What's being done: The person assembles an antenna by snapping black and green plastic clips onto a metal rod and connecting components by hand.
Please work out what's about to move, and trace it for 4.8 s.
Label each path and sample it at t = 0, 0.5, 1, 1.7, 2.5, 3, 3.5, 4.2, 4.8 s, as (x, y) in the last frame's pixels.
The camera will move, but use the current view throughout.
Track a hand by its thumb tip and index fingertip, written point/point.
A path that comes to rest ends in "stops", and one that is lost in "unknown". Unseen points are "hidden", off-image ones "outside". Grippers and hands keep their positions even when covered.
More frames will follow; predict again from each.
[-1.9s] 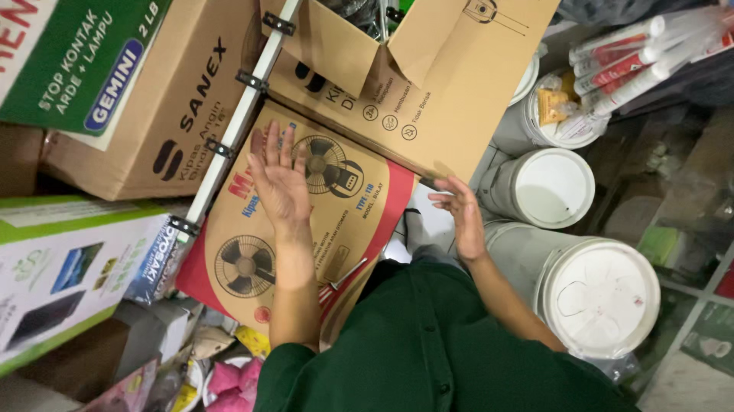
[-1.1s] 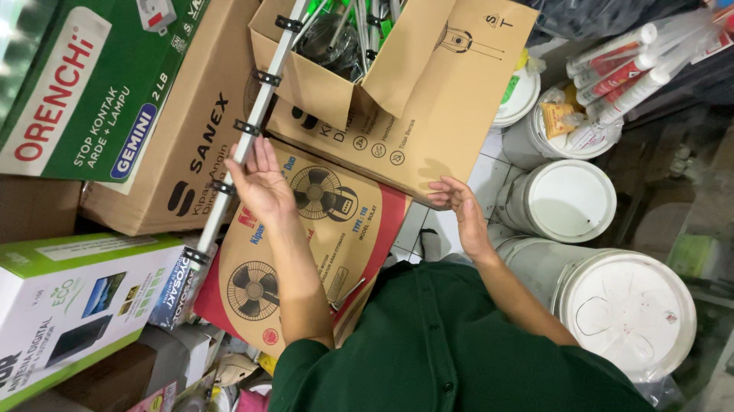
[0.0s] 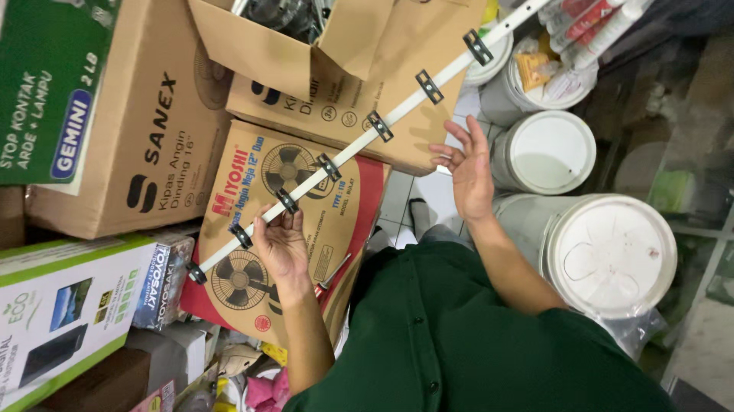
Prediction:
long metal rod with black clips: (404, 109) (444, 148) (443, 151) (438, 159) (429, 164) (417, 159) (417, 159) (416, 129) (402, 102)
left hand: (256, 220)/(267, 208) (270, 215)/(283, 206) (310, 190)/(319, 171) (404, 163)/(410, 154) (403, 174)/(398, 165) (386, 171)/(383, 164) (384, 167)/(383, 161) (444, 135)/(439, 108) (424, 96)/(425, 83)
right hand: (484, 156)/(470, 117) (492, 142)/(475, 122) (477, 144)/(468, 135) (473, 154)/(462, 146) (450, 162)/(447, 152) (477, 153)/(462, 140) (480, 139)/(471, 130) (464, 111)/(459, 108) (481, 101)/(499, 85)

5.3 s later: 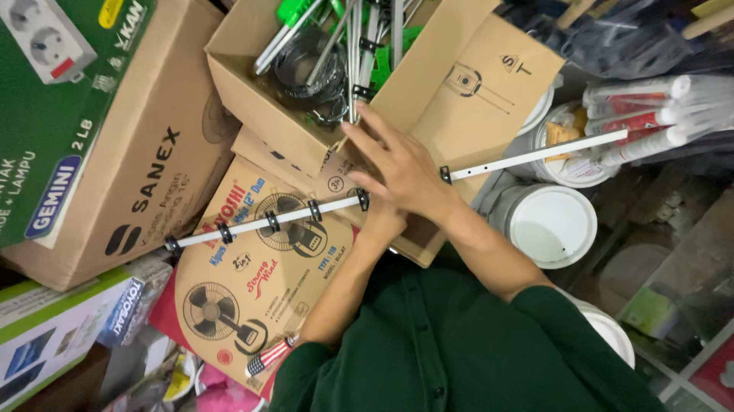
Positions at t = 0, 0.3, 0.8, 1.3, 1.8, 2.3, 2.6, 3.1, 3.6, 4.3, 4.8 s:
long metal rod with black clips: (399, 189) (391, 191) (387, 191) (382, 192) (385, 192) (388, 193) (387, 192) (388, 192) (395, 193) stops
green plastic clip: (384, 64) (384, 64) (384, 64) (384, 64) (384, 64) (370, 96) (371, 97) (378, 76) (472, 185) (450, 204) (446, 200)
open cardboard box of antenna parts: (338, 63) (324, 69) (331, 84) (342, 85) stops
left hand: (406, 196)/(406, 160) (402, 195)/(407, 172) (406, 196)/(410, 170) (416, 186)/(412, 159) (419, 188)/(389, 138) (421, 188)/(396, 140) (420, 188)/(399, 140) (419, 187)/(418, 162) (424, 189)/(424, 179) (433, 192)/(430, 181) (463, 288)/(485, 274)
right hand: (354, 179)/(349, 126) (339, 158)/(348, 138) (344, 167)/(354, 133) (395, 58)/(377, 45) (389, 59)/(367, 56) (394, 74)/(378, 69) (392, 74)/(377, 72) (435, 62)/(429, 56) (499, 152)/(489, 152) (492, 175)/(457, 170) (455, 172)/(448, 168)

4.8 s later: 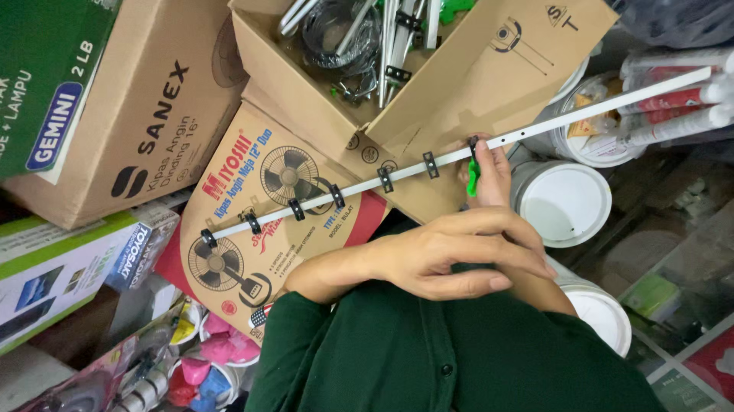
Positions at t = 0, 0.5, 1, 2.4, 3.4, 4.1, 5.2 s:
long metal rod with black clips: (420, 168) (422, 167) (415, 158) (394, 155) (397, 162) (401, 162) (401, 157)
green plastic clip: (473, 176) (476, 179) (484, 172) (428, 122) hidden (441, 130) (443, 126)
open cardboard box of antenna parts: (367, 44) (367, 44) (367, 44) (366, 31) (412, 13) (403, 39) (403, 39)
left hand: (495, 275)/(523, 263) (467, 170)/(467, 141) (452, 150)/(454, 131) (432, 130)/(424, 107) (431, 145)/(424, 136) (439, 143)/(429, 135) (440, 138)/(432, 127)
right hand: (482, 146)/(474, 142) (486, 142)/(478, 133) (498, 148)/(489, 135) (420, 106)/(412, 59) (409, 106)/(414, 100) (467, 65)/(457, 63) (453, 78)/(458, 78)

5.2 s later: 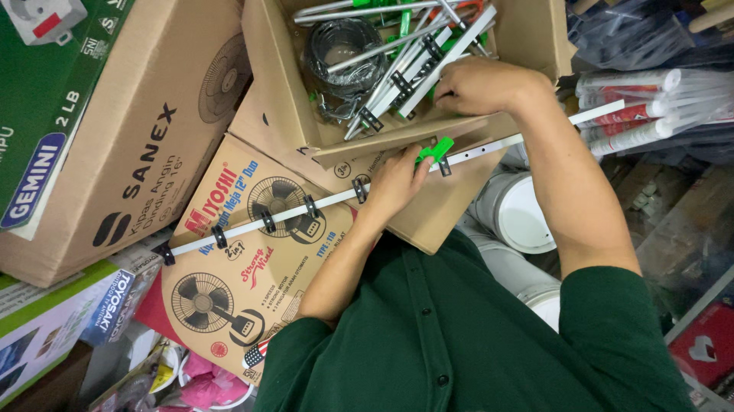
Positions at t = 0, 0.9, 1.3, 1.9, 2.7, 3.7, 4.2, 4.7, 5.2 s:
long metal rod with black clips: (393, 181) (400, 181) (405, 191) (415, 189) (411, 189) (408, 186) (404, 185) (404, 189) (395, 192)
green plastic clip: (435, 151) (441, 157) (446, 167) (447, 161) (441, 164) (440, 162) (435, 162) (434, 162) (426, 165)
green plastic clip: hidden (481, 159) (471, 177) (476, 180) (481, 181) (469, 183) (488, 170) (505, 188) (527, 178)
left hand: (430, 161)/(421, 150) (436, 167)/(427, 158) (441, 177)/(432, 171) (444, 171)/(433, 168) (442, 170)/(428, 167) (441, 169)/(428, 166) (435, 169)/(423, 168) (434, 167)/(422, 166) (427, 170)/(417, 168)
right hand: (440, 105)/(444, 105) (481, 163)/(489, 151) (468, 182)/(471, 164) (474, 188)/(473, 167) (471, 190)/(480, 166) (454, 190)/(467, 170) (484, 181)/(476, 169) (497, 177)/(500, 180) (524, 163)/(527, 147)

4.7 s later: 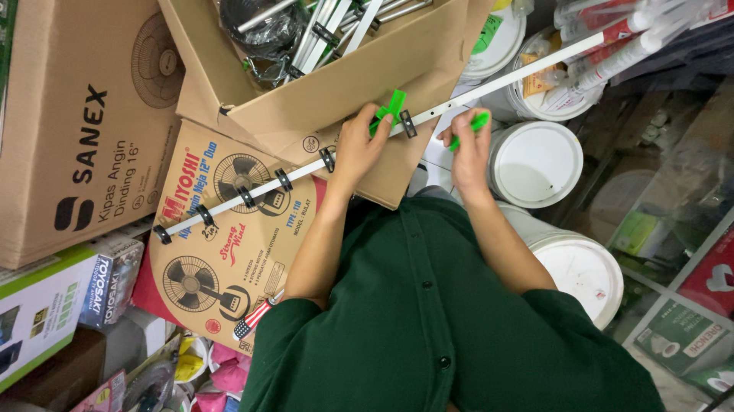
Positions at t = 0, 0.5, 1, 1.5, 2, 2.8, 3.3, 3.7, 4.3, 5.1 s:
long metal rod with black clips: (364, 145) (356, 150) (349, 151) (366, 141) stops
green plastic clip: (389, 112) (382, 117) (385, 118) (440, 84) (456, 80) (462, 79) (465, 84) (473, 89) (463, 90) (472, 87)
green plastic clip: (470, 129) (494, 115) (488, 111) (484, 114) (480, 120) (498, 116) (486, 109) (481, 108) stops
left hand: (389, 117)/(379, 119) (382, 122)/(374, 122) (383, 122)/(373, 122) (439, 93)/(429, 90) (451, 94)/(444, 85) (456, 93)/(453, 83) (460, 97)/(461, 84) (457, 98)/(465, 84) (452, 97)/(472, 81) (463, 96)/(487, 70)
right hand: (460, 119)/(465, 122) (487, 99)/(492, 83) (469, 98)/(466, 96) (466, 104)/(462, 98) (489, 105)/(482, 85) (512, 115)/(507, 94) (479, 117)/(501, 96) (470, 116)/(493, 96) (465, 115)/(488, 93) (466, 114)/(486, 94)

